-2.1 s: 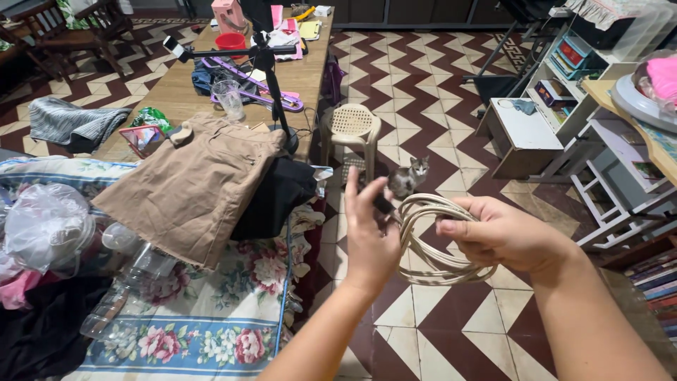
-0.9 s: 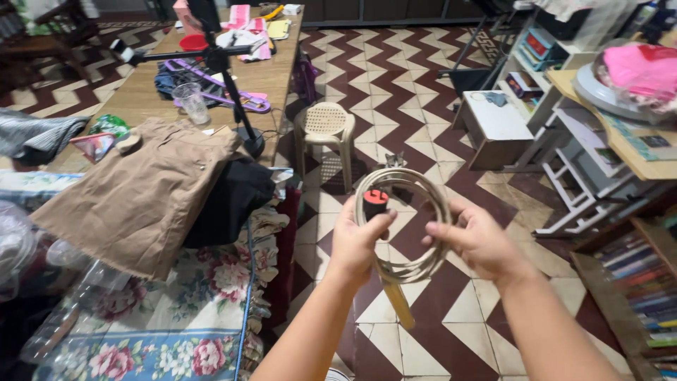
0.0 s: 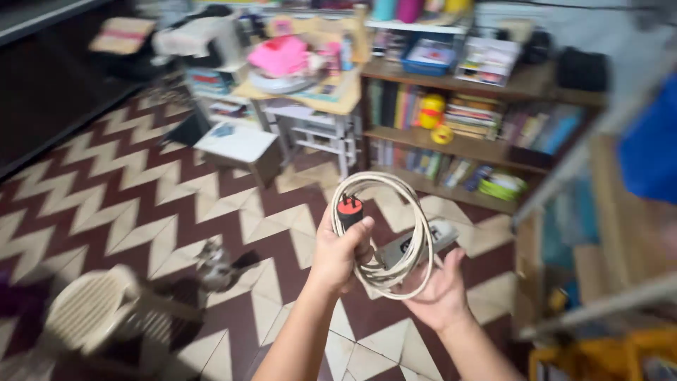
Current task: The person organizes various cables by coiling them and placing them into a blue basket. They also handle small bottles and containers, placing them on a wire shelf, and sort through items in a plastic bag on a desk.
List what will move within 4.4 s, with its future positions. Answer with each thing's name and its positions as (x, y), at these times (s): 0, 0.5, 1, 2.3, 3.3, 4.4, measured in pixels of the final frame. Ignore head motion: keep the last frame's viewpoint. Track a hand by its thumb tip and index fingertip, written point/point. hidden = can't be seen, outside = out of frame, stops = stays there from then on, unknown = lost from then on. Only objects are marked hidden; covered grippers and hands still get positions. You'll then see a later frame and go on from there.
coiled white extension cord: (383, 235) (598, 333) outside outside outside outside
left hand: (370, 222)/(350, 219) (597, 311)/(586, 294) outside outside outside outside
right hand: (459, 251)/(393, 236) (602, 366)/(594, 340) outside outside outside outside

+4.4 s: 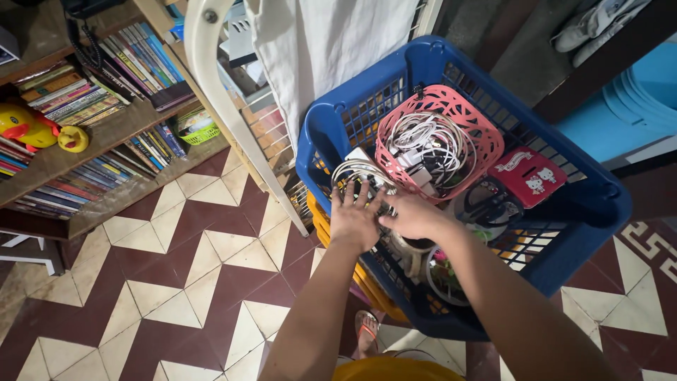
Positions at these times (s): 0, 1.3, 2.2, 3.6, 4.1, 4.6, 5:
left hand: (380, 221)/(381, 192) outside outside outside outside outside outside
right hand: (379, 217)/(382, 196) outside outside outside outside outside outside

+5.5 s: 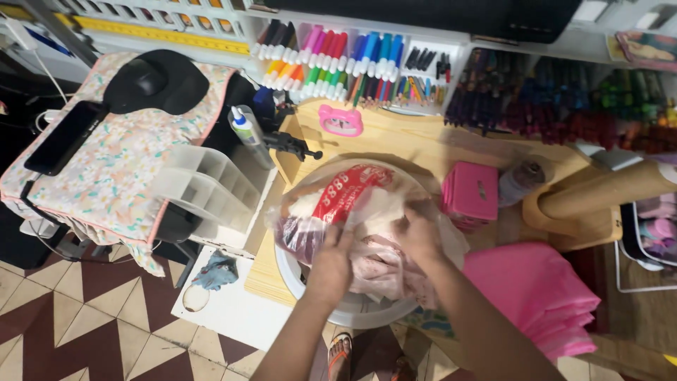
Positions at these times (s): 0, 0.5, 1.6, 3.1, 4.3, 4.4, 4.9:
clear plastic bag with red print: (349, 206) (340, 206) (341, 200) (342, 193) (348, 171) (344, 165) (314, 170)
bundle of cream, orange and floral clothes: (376, 243) (385, 235) (427, 196) (446, 285) (542, 263) (546, 262) (494, 263)
maroon garment: (301, 239) (301, 239) hidden hidden hidden (546, 360) (367, 349)
left hand: (343, 263)/(357, 224) (360, 265)/(355, 209) (327, 174)/(338, 137) (345, 212)/(351, 204) (260, 151)/(262, 154) (229, 146)/(232, 147) (204, 188)/(208, 182)
right hand: (395, 220)/(401, 210) (373, 211)/(395, 190) (475, 155)/(499, 128) (417, 269)/(404, 262) unknown

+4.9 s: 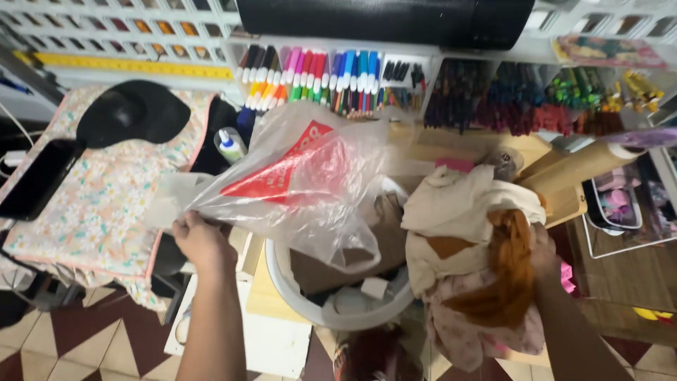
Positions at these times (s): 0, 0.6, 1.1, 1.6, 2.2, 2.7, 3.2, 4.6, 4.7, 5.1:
clear plastic bag with red print: (296, 185) (277, 238) (276, 315) (253, 355) (255, 340) stops
bundle of cream, orange and floral clothes: (476, 254) (497, 279) (475, 245) stops
maroon garment: (370, 355) (370, 355) (370, 355) (370, 355) (370, 355) (370, 355) (370, 355) (464, 347) (520, 338) (348, 249)
left hand: (189, 216)/(191, 210) (190, 274)/(185, 266) outside/(159, 376) outside outside/(238, 367) outside outside outside (382, 366)/(382, 343) (307, 180)/(301, 146)
right hand: (526, 232)/(519, 219) (491, 245)/(494, 214) (359, 346)/(378, 271) (304, 362)/(303, 346) outside/(357, 367) outside outside (514, 374)/(520, 334) outside/(585, 343) (382, 283)/(400, 236)

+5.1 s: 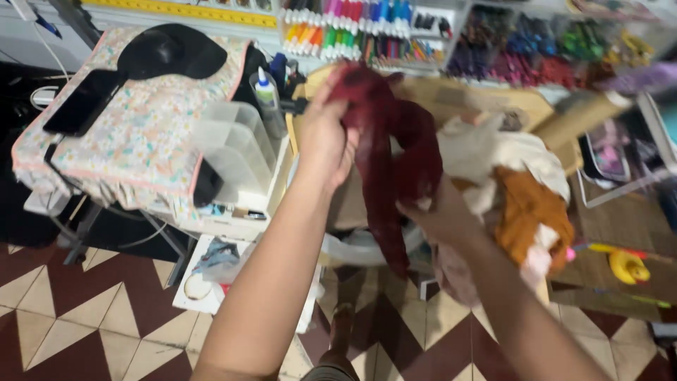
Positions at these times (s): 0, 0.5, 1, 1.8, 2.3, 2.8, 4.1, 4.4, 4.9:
maroon garment: (389, 148) (334, 67) (330, 119) stops
white charger with cable: (385, 230) (385, 230) (384, 238) (368, 147) (349, 120) (393, 150) (365, 96) (402, 128) (412, 110)
left hand: (351, 100)/(347, 69) (355, 131)/(360, 106) (354, 247)/(355, 249) (348, 72)/(355, 90) outside (379, 107)/(361, 114) (326, 123)/(332, 125) (403, 120)/(400, 135) (387, 78)/(385, 75)
right hand: (402, 208)/(418, 170) (384, 246)/(394, 228) (395, 243)/(389, 230) (441, 65)/(439, 75) (370, 229)/(351, 216) (404, 96)/(397, 104) (487, 36)/(473, 27) (414, 92)/(410, 92) (422, 99)/(412, 102)

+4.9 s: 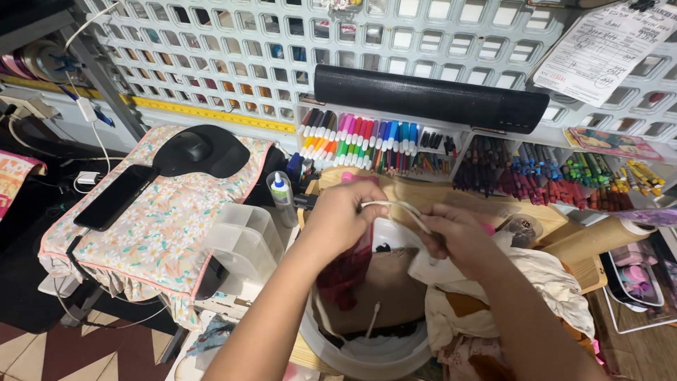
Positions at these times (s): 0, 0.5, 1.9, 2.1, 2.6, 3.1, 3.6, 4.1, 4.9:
white charger with cable: (413, 238) (410, 235) (446, 255) (477, 307) (574, 344) outside hidden hidden hidden
left hand: (387, 209)/(384, 204) (381, 198)/(389, 217) (431, 239)/(426, 251) (429, 245)/(435, 249) (502, 282)/(502, 269) outside unknown
right hand: (424, 220)/(414, 220) (430, 223)/(426, 228) (466, 244)/(455, 242) (491, 272)/(484, 280) outside/(646, 310) outside unknown

